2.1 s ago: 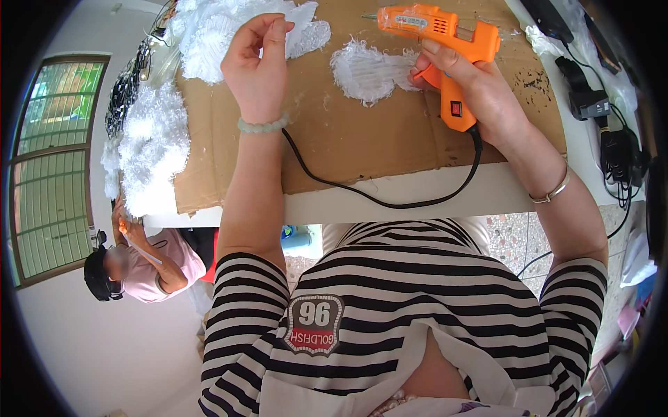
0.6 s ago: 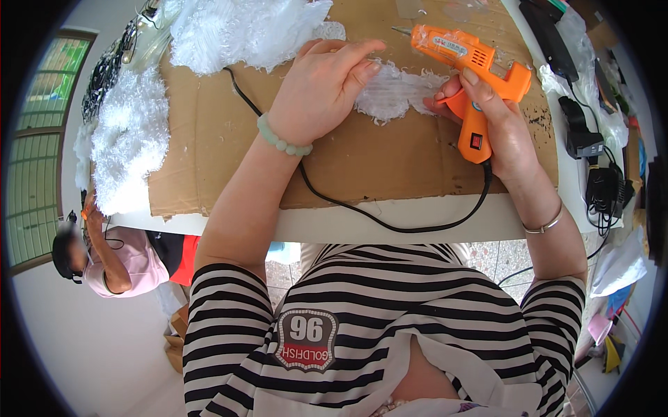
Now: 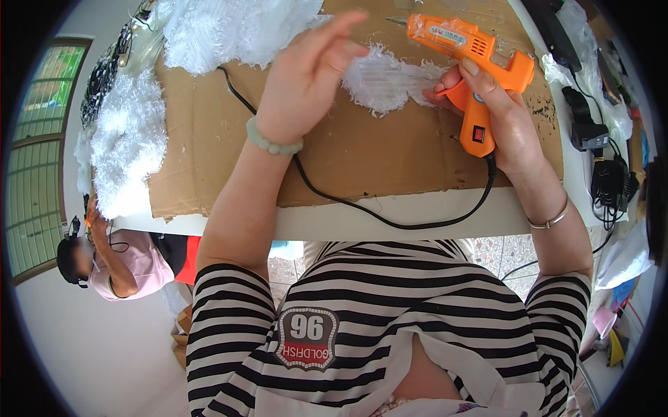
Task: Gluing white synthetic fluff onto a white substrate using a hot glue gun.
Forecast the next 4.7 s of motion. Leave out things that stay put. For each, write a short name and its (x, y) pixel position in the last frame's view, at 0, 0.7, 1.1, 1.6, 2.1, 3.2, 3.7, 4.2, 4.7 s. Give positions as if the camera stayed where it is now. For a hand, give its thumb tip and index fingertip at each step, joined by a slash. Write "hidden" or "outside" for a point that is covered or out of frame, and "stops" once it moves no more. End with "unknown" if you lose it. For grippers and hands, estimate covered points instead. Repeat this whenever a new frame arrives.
orange hot glue gun: (478, 71) (477, 71) (491, 70) (558, 78) (532, 152) (520, 121) (520, 126) (520, 131) (516, 136)
left hand: (347, 45)/(360, 26) (363, 61)/(367, 36) (383, 82)/(388, 63) (398, 120)/(396, 88) (407, 126)/(392, 93) (412, 115)/(385, 93) (409, 109)/(396, 87) (410, 112)/(387, 93) (408, 106)/(400, 86)
right hand: (471, 62)/(447, 71) (471, 61)/(445, 75) (484, 60)/(456, 66) (567, 55)/(529, 54) (525, 162)/(516, 143) (496, 127)/(500, 119) (494, 134)/(499, 126) (495, 144)/(499, 134) (491, 152)/(496, 146)

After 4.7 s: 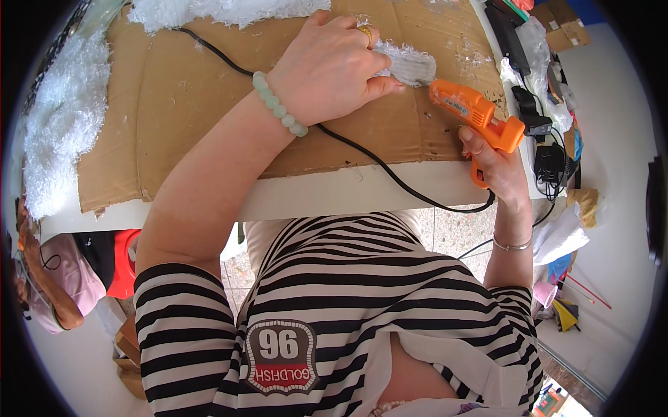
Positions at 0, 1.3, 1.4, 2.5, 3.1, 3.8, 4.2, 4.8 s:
orange hot glue gun: (482, 121) (462, 102) (463, 101) (505, 58) (478, 60) (470, 66) stops
white fluffy fabric piece: (400, 65) (400, 65) (400, 65) (400, 65) (400, 65) (407, 62) (397, 58) (431, 63)
left hand: (391, 85)/(384, 66) (375, 60)/(382, 48) (373, 58)/(382, 47) (369, 77)/(364, 59) (373, 72)/(389, 64) (379, 64)/(383, 64) (373, 52)/(381, 43) (399, 74)/(421, 66)
right hand: (460, 133)/(460, 129) (443, 116)/(446, 118) (442, 116)/(446, 118) (517, 31)/(496, 35) (484, 29)/(465, 37) (477, 29)/(457, 28) stops

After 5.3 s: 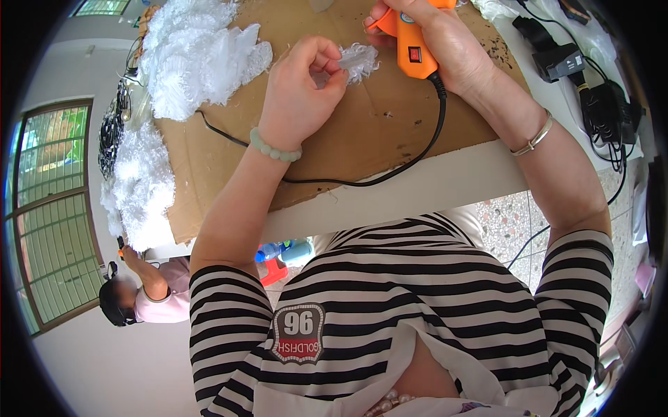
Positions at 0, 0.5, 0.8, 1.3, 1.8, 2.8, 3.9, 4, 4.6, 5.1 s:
orange hot glue gun: (414, 29) (417, 24) (420, 18) (419, 21) (418, 24) (423, 16) (419, 18) (415, 21) (382, 18) (398, 15)
white fluffy fabric piece: (353, 63) (356, 62) (358, 57) (355, 68) (355, 68) (363, 70) (355, 68) (356, 67) (308, 79) (331, 76)
left hand: (339, 75)/(334, 59) (338, 74)/(356, 55) (344, 78)/(369, 70) (334, 86)/(356, 80) (331, 75)/(346, 72) (349, 74)/(358, 63) (347, 73)/(349, 71) (347, 75)/(349, 72) (273, 40)/(281, 40) (316, 67)/(324, 58)
right hand: outside outside outside outside outside outside outside outside (352, 17)/(343, 20) (376, 1)/(357, 12)

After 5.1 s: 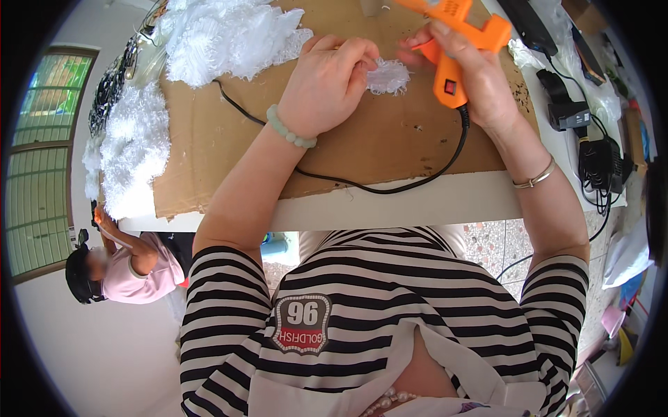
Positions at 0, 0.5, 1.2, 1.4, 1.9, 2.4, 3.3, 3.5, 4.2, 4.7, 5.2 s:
orange hot glue gun: (454, 42) (445, 41) (468, 35) (467, 34) (471, 38) (471, 37) (461, 37) (463, 36) (468, 33) (471, 33) (476, 35)
white fluffy fabric piece: (382, 76) (348, 82) stops
left hand: (360, 65)/(372, 58) (347, 68)/(363, 55) (335, 62)/(355, 37) (329, 63)/(354, 32) (342, 64)/(370, 40) (324, 65)/(344, 13) (294, 53)/outside (303, 55)/(327, 3) (316, 49)/(337, 19) (319, 33)/(309, 32) (289, 30)/(282, 8)
right hand: (442, 24)/(417, 27) (430, 25)/(405, 33) (465, 22)/(438, 17) (463, 22)/(437, 27) (465, 23)/(441, 34) (465, 22)/(440, 25) (458, 21)/(432, 31) (461, 21)/(434, 29) (466, 19)/(440, 27) (467, 20)/(446, 31) (472, 23)/(451, 33)

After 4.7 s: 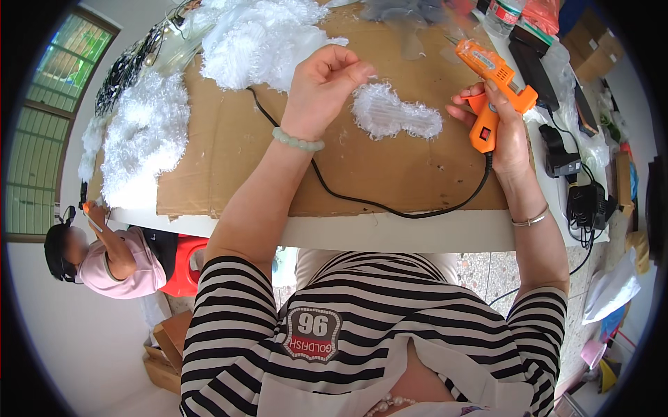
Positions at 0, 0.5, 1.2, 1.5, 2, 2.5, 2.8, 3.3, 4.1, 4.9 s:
orange hot glue gun: (495, 94) (498, 96) (497, 91) (504, 92) (492, 86) (489, 87) (486, 88) (483, 89) (513, 91) (487, 92)
white fluffy fabric piece: (392, 114) (392, 114) (399, 119) (367, 64) hidden hidden hidden hidden hidden hidden
white ribbed fabric piece: hidden hidden hidden hidden hidden hidden hidden hidden (451, 119) (418, 118)
left hand: (371, 71)/(362, 67) (343, 60)/(341, 37) (385, 113)/(372, 81) (344, 39)/(348, 23) (126, 100)/(125, 105) (178, 80)/(182, 80) (301, 59)/(292, 51) (268, 7)/(268, 4) (397, 128)/(416, 122) (376, 107)/(371, 101)
right hand: (494, 83)/(474, 89) (497, 85)/(478, 91) (493, 78)/(472, 79) (502, 80)/(486, 83) (492, 76)/(475, 81) (485, 77)/(471, 81) (482, 78)/(468, 83) (477, 76)/(462, 82) (516, 69)/(501, 67) (486, 82)/(470, 89)

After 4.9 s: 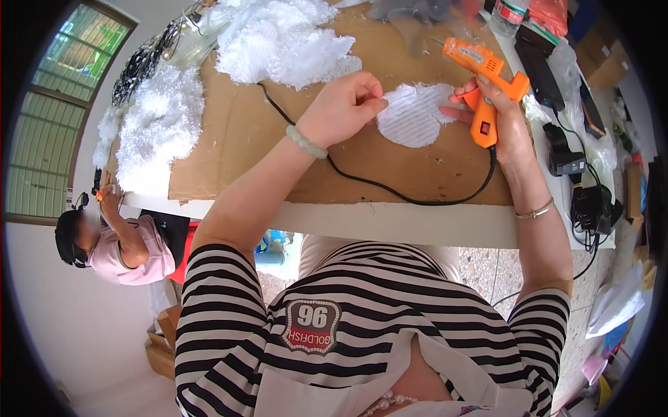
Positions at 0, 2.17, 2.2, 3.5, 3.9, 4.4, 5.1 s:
white ribbed fabric piece: (417, 113) (400, 110) stops
clear plastic cutout sheet: hidden (409, 10) (413, 11) (407, 113) (406, 116) (404, 117) (405, 110)
left hand: (380, 104)/(376, 98) (404, 23)/outside (407, 21)/outside (374, 132)/(380, 128) (372, 133)/(381, 127) (365, 137)/(378, 128) (365, 124)/(377, 121)

